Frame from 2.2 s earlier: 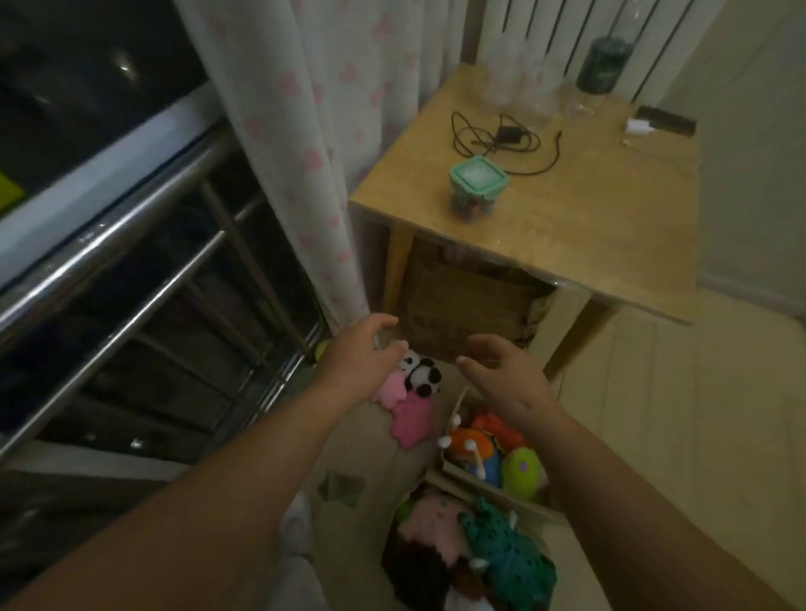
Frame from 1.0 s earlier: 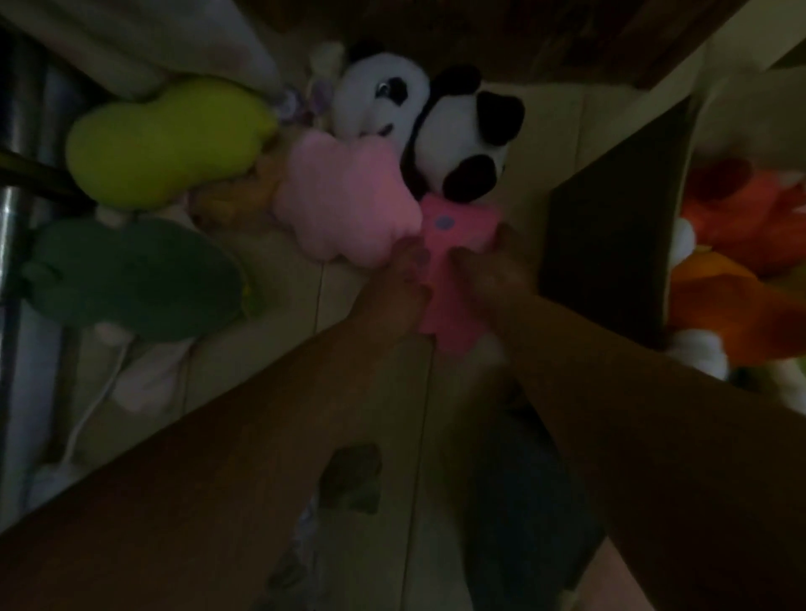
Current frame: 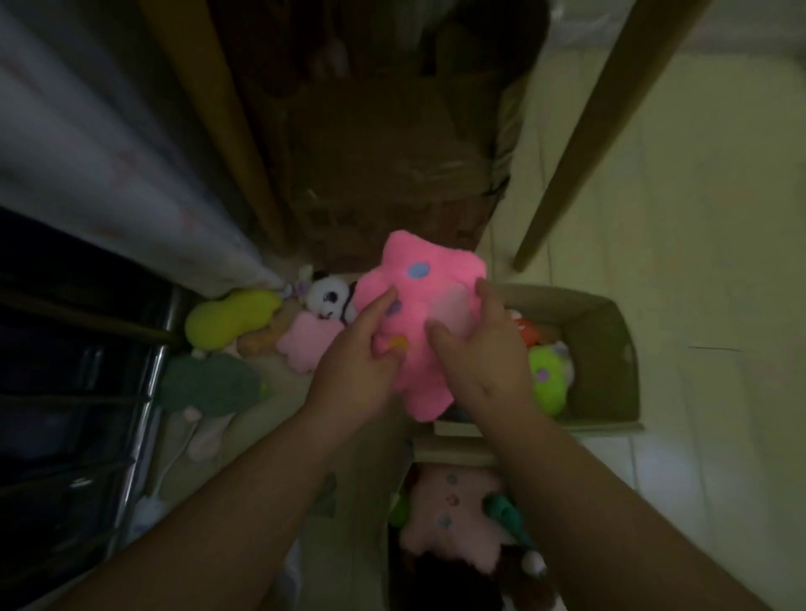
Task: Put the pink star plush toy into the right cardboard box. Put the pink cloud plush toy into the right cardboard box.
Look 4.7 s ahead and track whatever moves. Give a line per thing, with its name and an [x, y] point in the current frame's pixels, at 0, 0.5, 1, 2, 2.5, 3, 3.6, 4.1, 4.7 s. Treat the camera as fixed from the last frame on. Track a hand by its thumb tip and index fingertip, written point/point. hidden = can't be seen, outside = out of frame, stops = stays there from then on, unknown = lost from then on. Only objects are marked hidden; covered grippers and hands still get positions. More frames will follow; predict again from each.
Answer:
bright pink spotted star plush: [422, 317] [538, 334] [520, 367] stops
light pink cloud plush: [310, 340] [310, 340] [310, 340] [310, 340] [322, 342] [321, 344] [419, 326] [594, 336] [586, 360]
left hand: [398, 342]/[394, 288] [609, 364]/[596, 309] [573, 356]/[560, 306] [305, 361]/[296, 337] [309, 350]/[286, 332] [295, 352]/[277, 333] [394, 332]/[363, 289] [656, 354]/[605, 287] [717, 360]/[673, 308]
right hand: [430, 322]/[481, 273] [638, 355]/[663, 315] [626, 346]/[629, 320] [325, 343]/[339, 323] [321, 341]/[339, 322] [310, 341]/[331, 315] [424, 326]/[465, 284] [702, 354]/[760, 331] [768, 366]/[771, 347]

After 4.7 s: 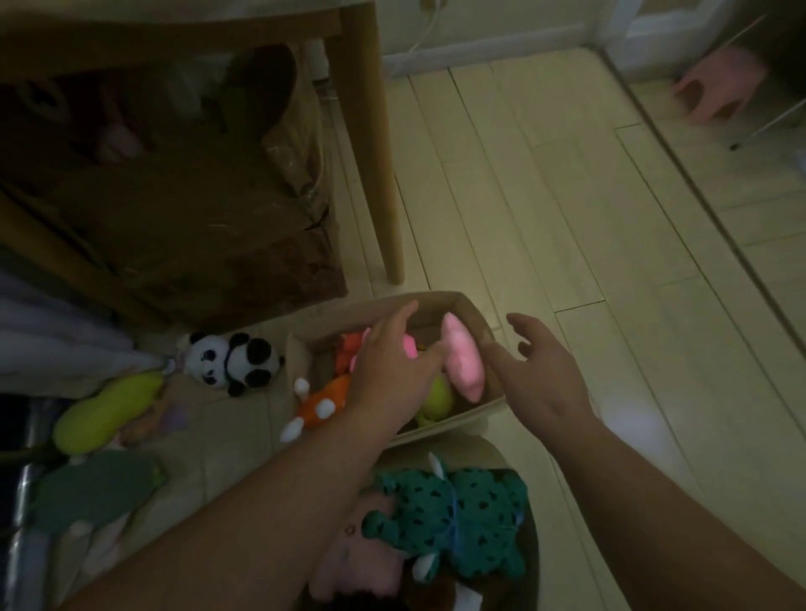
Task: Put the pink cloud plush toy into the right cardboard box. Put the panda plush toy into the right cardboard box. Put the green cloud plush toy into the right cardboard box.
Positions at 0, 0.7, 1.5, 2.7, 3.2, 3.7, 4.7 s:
panda plush: [230, 360] [230, 360] [233, 358] [238, 335] [388, 317] [433, 352] [433, 352]
left hand: [447, 335]/[419, 297] [259, 365]/[244, 339] [215, 386]/[198, 374] [184, 372]/[175, 356] [360, 352]/[345, 328] [412, 364]/[391, 325] [191, 380]/[175, 352]
right hand: [486, 329]/[507, 308] [279, 355]/[301, 328] [224, 365]/[240, 342] [217, 368]/[236, 336] [393, 363]/[406, 331] [457, 354]/[474, 324] [220, 347]/[239, 316]

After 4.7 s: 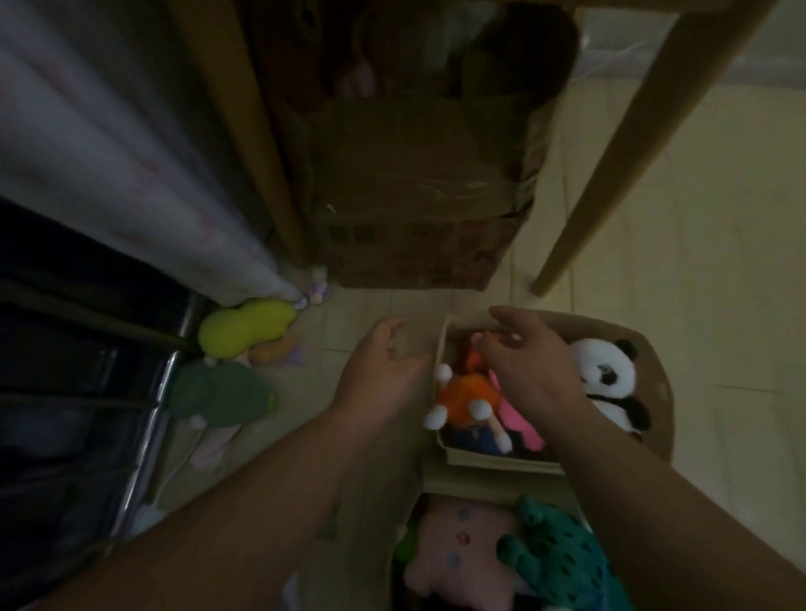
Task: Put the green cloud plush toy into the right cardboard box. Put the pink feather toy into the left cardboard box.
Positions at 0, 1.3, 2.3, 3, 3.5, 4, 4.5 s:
green cloud plush: [219, 392] [232, 390] [383, 311] [530, 402] stops
left hand: [429, 348]/[407, 310] [226, 407]/[209, 409] [388, 353]/[347, 321] [607, 416]/[583, 374] [552, 386]/[529, 345] [338, 318]/[323, 290] [243, 305]/[238, 296]
right hand: [481, 327]/[493, 297] [230, 396]/[249, 379] [431, 353]/[454, 328] [683, 446]/[703, 410] [629, 401]/[638, 360] [376, 291]/[398, 271] [284, 296]/[305, 281]

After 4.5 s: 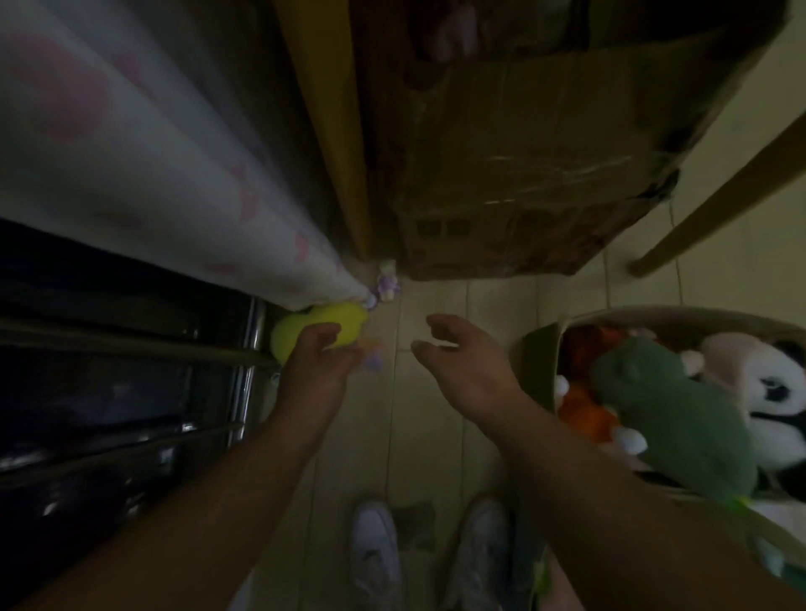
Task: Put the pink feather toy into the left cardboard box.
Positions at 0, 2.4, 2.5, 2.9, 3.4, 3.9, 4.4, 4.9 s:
pink, purple and orange feather toy: [368, 357] hidden hidden hidden hidden hidden [451, 455] [451, 455]

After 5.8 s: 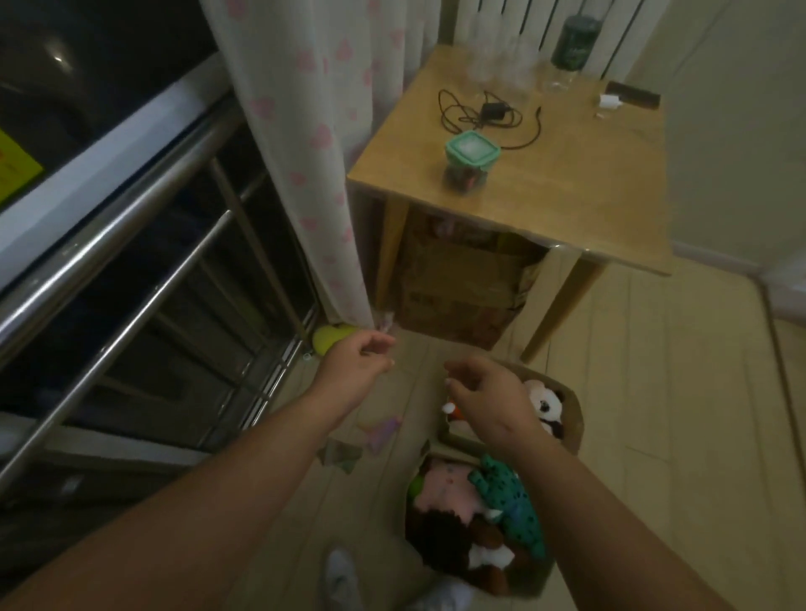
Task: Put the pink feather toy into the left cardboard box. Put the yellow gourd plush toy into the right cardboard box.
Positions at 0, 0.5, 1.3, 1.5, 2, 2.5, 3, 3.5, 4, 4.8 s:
pink, purple and orange feather toy: [380, 432] [380, 432] [388, 434] [387, 426] [402, 434] [445, 466] [433, 462] stops
left hand: [391, 360]/[397, 342] [377, 384]/[381, 373] [388, 419]/[390, 416] [385, 420]/[390, 421] [403, 424]/[412, 420] [452, 449]/[458, 451] [429, 453]/[437, 454] [448, 404]/[454, 397] [400, 362]/[407, 351] [347, 345]/[342, 328]
right hand: [449, 377]/[444, 361] [425, 399]/[423, 389] [391, 423]/[394, 422] [383, 420]/[380, 419] [408, 418]/[406, 412] [457, 447]/[452, 448] [464, 457]/[458, 453] [469, 409]/[466, 404] [432, 365]/[432, 359] [348, 343]/[354, 347]

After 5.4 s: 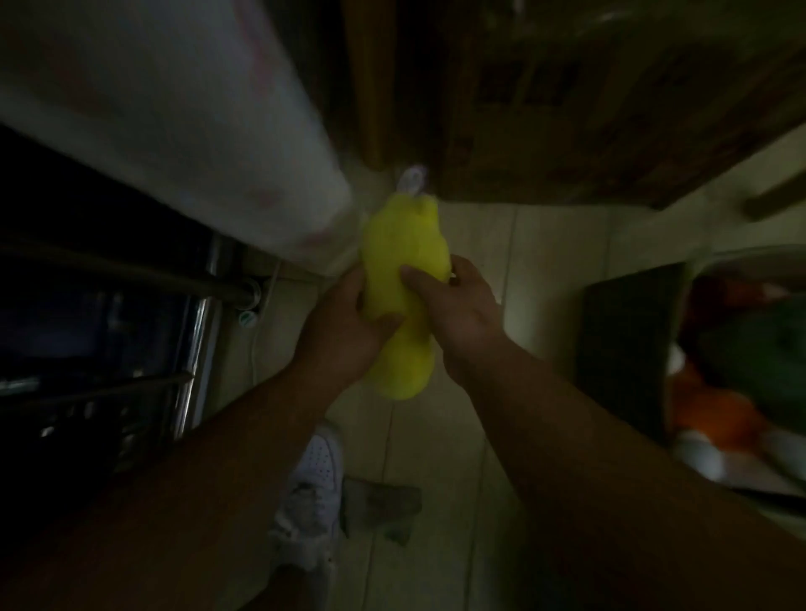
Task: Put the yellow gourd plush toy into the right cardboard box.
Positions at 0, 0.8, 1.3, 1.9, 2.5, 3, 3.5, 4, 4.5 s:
yellow gourd plush: [404, 292] hidden hidden hidden hidden hidden hidden outside outside

